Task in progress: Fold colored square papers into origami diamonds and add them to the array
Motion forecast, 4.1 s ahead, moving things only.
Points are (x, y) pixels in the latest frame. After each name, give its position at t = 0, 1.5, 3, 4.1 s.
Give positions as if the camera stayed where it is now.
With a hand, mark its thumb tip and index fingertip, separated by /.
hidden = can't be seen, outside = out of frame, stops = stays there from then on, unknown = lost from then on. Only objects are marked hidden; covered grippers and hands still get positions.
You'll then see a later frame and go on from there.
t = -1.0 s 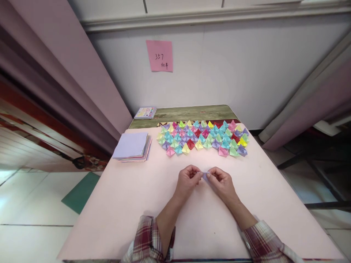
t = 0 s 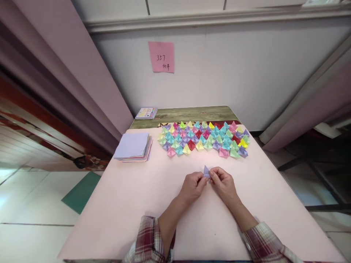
small purple origami diamond: (206, 172) (204, 173) (206, 174) (201, 188)
left hand: (208, 178)/(204, 186) (208, 176)/(203, 172) (206, 176)/(204, 177) (186, 163)/(188, 165)
right hand: (210, 172)/(210, 176) (208, 175)/(209, 176) (207, 176)/(205, 173) (216, 171)/(212, 166)

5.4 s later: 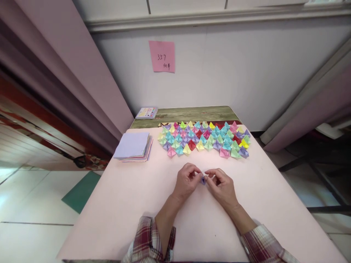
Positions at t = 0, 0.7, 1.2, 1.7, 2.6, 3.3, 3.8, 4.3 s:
small purple origami diamond: (203, 178) (203, 178) (203, 178) (201, 176) (202, 176) (202, 177) (204, 175) (213, 154)
left hand: (202, 174)/(202, 175) (199, 176)/(200, 177) (196, 179)/(201, 179) (198, 180)/(202, 176) (197, 177)/(201, 176) (198, 179)/(200, 178) (197, 172)/(197, 165) (194, 170)/(195, 167)
right hand: (208, 177)/(206, 174) (208, 177)/(208, 178) (212, 179)/(206, 179) (208, 179)/(204, 176) (205, 178)/(203, 178) (205, 178)/(204, 178) (208, 173)/(208, 175) (217, 152)/(218, 155)

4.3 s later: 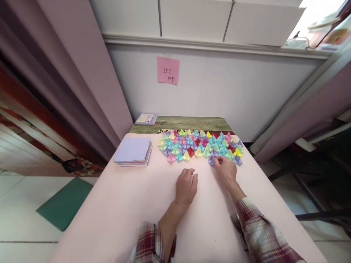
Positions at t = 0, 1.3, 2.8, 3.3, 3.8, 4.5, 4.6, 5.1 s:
lavender square paper sheet: (132, 149) (135, 150) (198, 177) (197, 178) (198, 177) (200, 170) (202, 165) (198, 164)
left hand: (195, 176)/(196, 172) (144, 163)/(138, 157) (192, 187)/(194, 178) (185, 180)/(184, 175) (187, 188)/(197, 185) (189, 175)/(186, 170) (189, 167)/(184, 164) (198, 164)/(196, 167)
right hand: (216, 159)/(216, 162) (219, 176)/(218, 180) (210, 185)/(207, 184) (211, 178)/(213, 169) (201, 181)/(208, 175) (204, 173)/(206, 171) (207, 170)/(208, 167) (215, 162)/(212, 156)

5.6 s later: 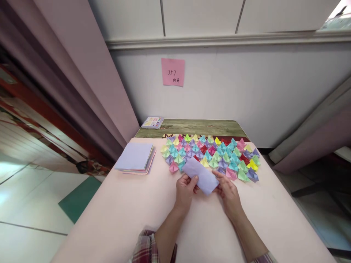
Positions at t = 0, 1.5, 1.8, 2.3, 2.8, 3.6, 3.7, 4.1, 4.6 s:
lavender square paper sheet: (201, 176) (203, 178) (204, 179) (205, 184) (207, 183) (204, 187) stops
left hand: (198, 176)/(197, 181) (207, 185)/(204, 184) (202, 181)/(202, 180) (198, 177)/(205, 180) (207, 184)/(204, 187) (202, 182)/(202, 183) stops
right hand: (218, 180)/(214, 172) (211, 184)/(211, 176) (208, 185)/(209, 178) (205, 189)/(205, 182) (210, 184)/(209, 186) (208, 189)/(205, 187) stops

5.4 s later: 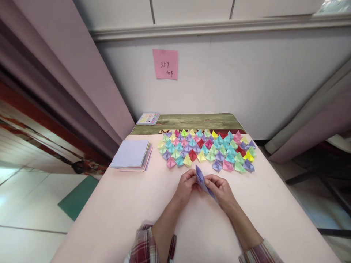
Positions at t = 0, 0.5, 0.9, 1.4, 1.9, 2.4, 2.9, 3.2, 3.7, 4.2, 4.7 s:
lavender square paper sheet: (202, 181) (204, 179) (205, 177) (208, 177) (212, 183) (214, 183) (207, 172) (205, 173) (204, 176) (204, 172) (204, 175)
left hand: (200, 176)/(201, 178) (201, 176)/(202, 177) (200, 174)/(202, 173) (204, 180)/(205, 166) (204, 187)/(212, 171) (207, 185)/(213, 178) (206, 180)/(209, 182) (207, 179)/(207, 181) (199, 172)/(201, 178) (207, 179)/(203, 181) (200, 173)/(199, 180)
right hand: (206, 181)/(203, 185) (206, 181)/(203, 179) (206, 179)/(204, 183) (206, 178)/(207, 182) (210, 183)/(209, 183) (210, 183)/(208, 173) (220, 171)/(213, 168) (210, 176)/(209, 179) (209, 175)/(209, 181) (210, 174)/(210, 178) (207, 178)/(209, 182)

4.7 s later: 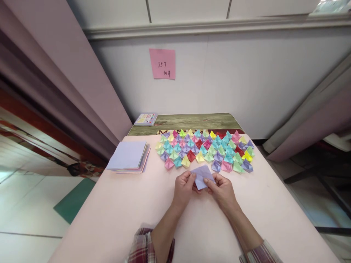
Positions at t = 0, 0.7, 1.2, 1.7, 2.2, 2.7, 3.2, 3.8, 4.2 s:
lavender square paper sheet: (202, 177) (208, 182) (201, 177) (201, 176) (199, 178) (201, 176) (198, 179) (197, 183) (196, 184)
left hand: (198, 174)/(197, 181) (207, 184)/(204, 186) (197, 173)/(196, 177) (197, 173)/(194, 174) (193, 171)/(193, 168) (194, 172)/(193, 169) (191, 171)/(191, 170) (192, 174)/(192, 173) (192, 175)/(192, 174)
right hand: (205, 179)/(208, 184) (209, 176)/(209, 179) (207, 177)/(209, 185) (211, 178)/(211, 165) (209, 182)/(208, 168) (212, 177)/(211, 164) (212, 177)/(208, 166) (208, 182)/(204, 168) (204, 187)/(202, 177)

